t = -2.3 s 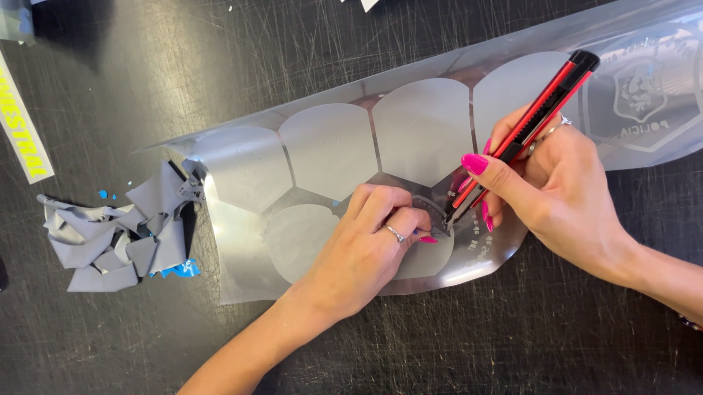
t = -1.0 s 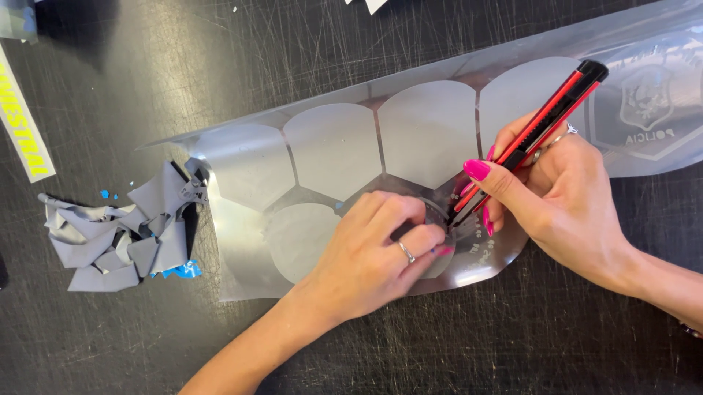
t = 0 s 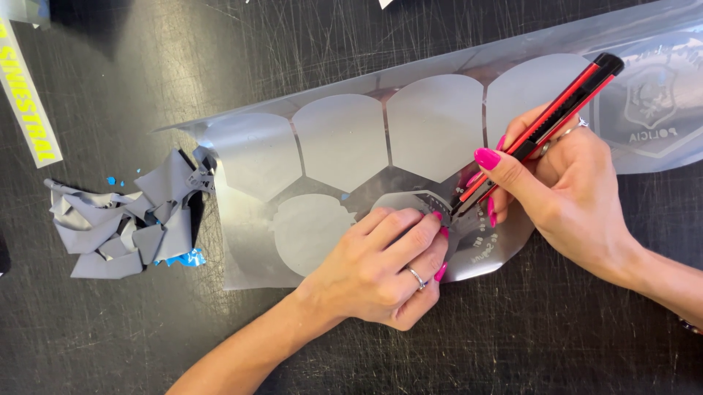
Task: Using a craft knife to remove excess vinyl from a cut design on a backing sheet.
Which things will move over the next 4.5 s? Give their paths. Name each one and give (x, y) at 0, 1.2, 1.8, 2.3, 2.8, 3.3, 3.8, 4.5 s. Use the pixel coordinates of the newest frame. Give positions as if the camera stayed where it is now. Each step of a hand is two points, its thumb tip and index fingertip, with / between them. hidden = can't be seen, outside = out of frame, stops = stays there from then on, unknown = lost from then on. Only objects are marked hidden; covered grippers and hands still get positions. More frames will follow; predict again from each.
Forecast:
left hand: (432, 269)/(440, 245) (432, 269)/(438, 246) (436, 222)/(442, 223) (428, 218)/(438, 219) (422, 217)/(437, 220) stops

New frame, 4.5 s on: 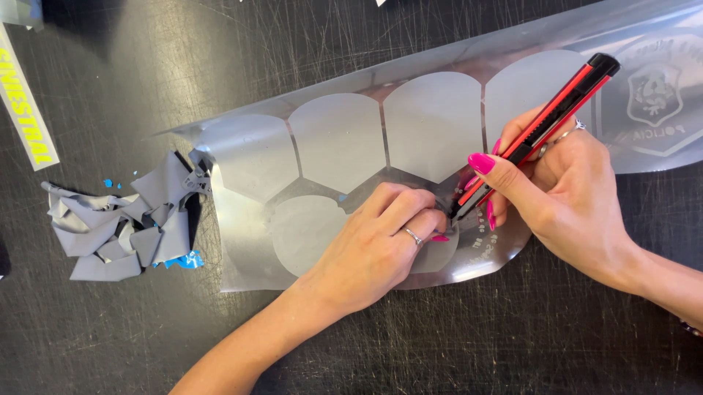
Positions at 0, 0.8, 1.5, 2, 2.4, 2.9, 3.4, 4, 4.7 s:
red and black craft knife: (537, 135) (538, 134) (538, 135) (539, 135) (540, 133) (541, 136) (545, 141) stops
left hand: (418, 219)/(434, 222) (422, 218)/(438, 218) (424, 219)/(438, 219) (413, 221)/(433, 223) (411, 221)/(434, 225) (407, 225)/(430, 227) (420, 223)/(434, 232) (405, 227)/(432, 233) (427, 229)/(434, 224)
right hand: (476, 160)/(501, 166) (477, 159)/(502, 168) (477, 160)/(502, 166) (477, 161)/(503, 163) (477, 160)/(502, 164) (476, 160)/(503, 175) (479, 160)/(502, 204) (486, 158)/(508, 177) (483, 160)/(505, 205)

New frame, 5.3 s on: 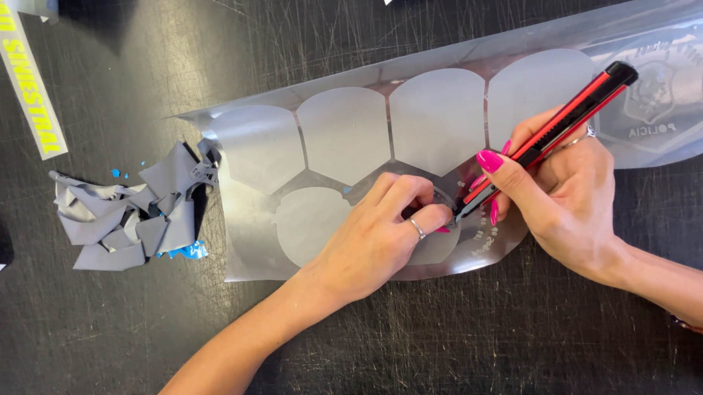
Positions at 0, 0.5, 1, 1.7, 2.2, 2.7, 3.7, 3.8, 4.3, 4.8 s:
left hand: (438, 221)/(434, 227) (419, 223)/(440, 215) (419, 222)/(441, 216) (420, 217)/(434, 220) (421, 218)/(440, 213) (424, 217)/(441, 214) (418, 216)/(433, 220) stops
right hand: (487, 157)/(503, 200) (489, 159)/(506, 204) (487, 158)/(507, 197) (484, 163)/(499, 211) (484, 159)/(504, 198) (485, 161)/(507, 200) (484, 159)/(504, 183) (486, 160)/(504, 189) (486, 159)/(504, 185) (482, 165)/(504, 207)

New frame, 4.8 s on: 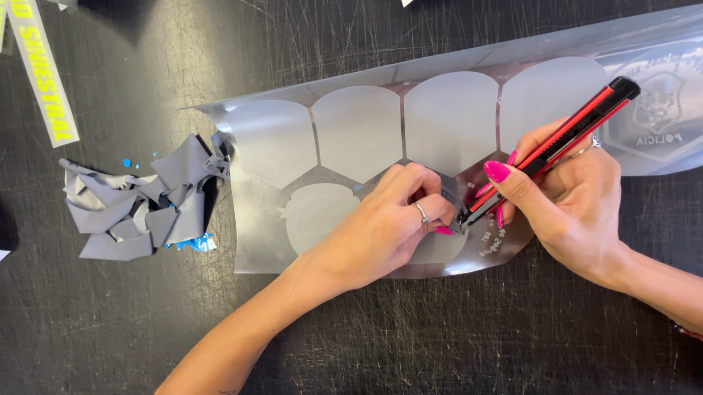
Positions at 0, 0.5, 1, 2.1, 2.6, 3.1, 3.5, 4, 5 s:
left hand: (426, 215)/(442, 220) (418, 214)/(442, 221) (431, 217)/(447, 218) (444, 228)/(457, 217) (442, 220)/(446, 219) (443, 224)/(445, 221) stops
right hand: (493, 167)/(513, 209) (492, 168)/(512, 210) (491, 168)/(510, 208) (492, 168)/(510, 202) (492, 168)/(509, 208) (493, 168)/(509, 212) (494, 167)/(510, 195) (494, 167)/(513, 209) (492, 172)/(509, 211)

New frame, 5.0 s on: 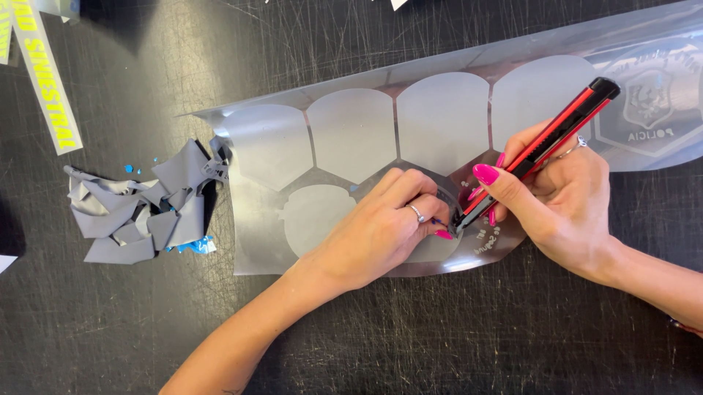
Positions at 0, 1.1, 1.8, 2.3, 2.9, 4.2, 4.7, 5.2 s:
left hand: (442, 223)/(440, 218) (427, 221)/(436, 221) (431, 225)/(436, 223) (430, 222)/(435, 223) (427, 221)/(435, 222) (430, 226)/(434, 228) (417, 221)/(444, 242) (429, 231)/(445, 241)
right hand: (484, 170)/(502, 208) (481, 171)/(499, 195) (483, 171)/(500, 200) (481, 171)/(499, 196) (481, 172)/(495, 206) (478, 171)/(499, 212) (478, 172)/(512, 220) (479, 174)/(519, 222)

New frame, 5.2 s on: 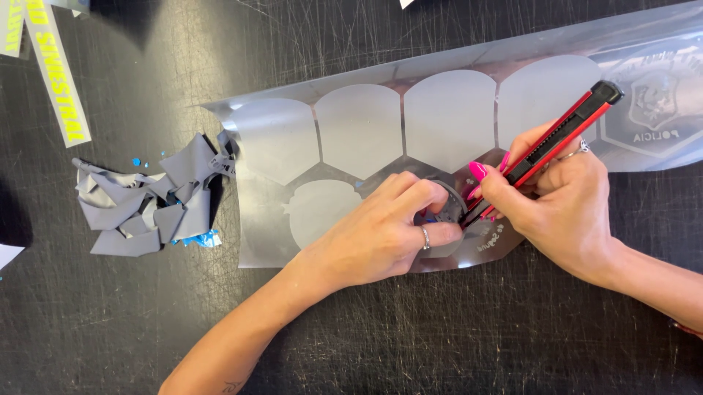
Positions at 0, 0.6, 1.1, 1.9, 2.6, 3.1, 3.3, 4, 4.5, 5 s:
red and black craft knife: (542, 155) (545, 152) (548, 151) (603, 70) (580, 168) (615, 131) (628, 148) (600, 153) stops
clear backing sheet with grey vinyl shield designs: (462, 151) (462, 151) (462, 151) (462, 151) (462, 151) (469, 152) (468, 157) (439, 174) (436, 168) (436, 168)
left hand: (434, 228)/(450, 238) (425, 221)/(452, 236) (436, 229)/(446, 222) (422, 215)/(436, 215) (413, 225)/(439, 209) (448, 298)/(421, 218) (458, 289)/(419, 217) (459, 254)/(458, 184) (470, 225)/(471, 219) (459, 216)/(471, 219)
right hand: (485, 172)/(524, 219) (484, 165)/(508, 214) (484, 161)/(499, 198) (645, 74)/(621, 48) (542, 185)/(541, 197) (573, 149)/(582, 136) (586, 166)/(589, 159) (561, 168)/(566, 163) (558, 173)/(563, 178) (555, 173)/(564, 176)

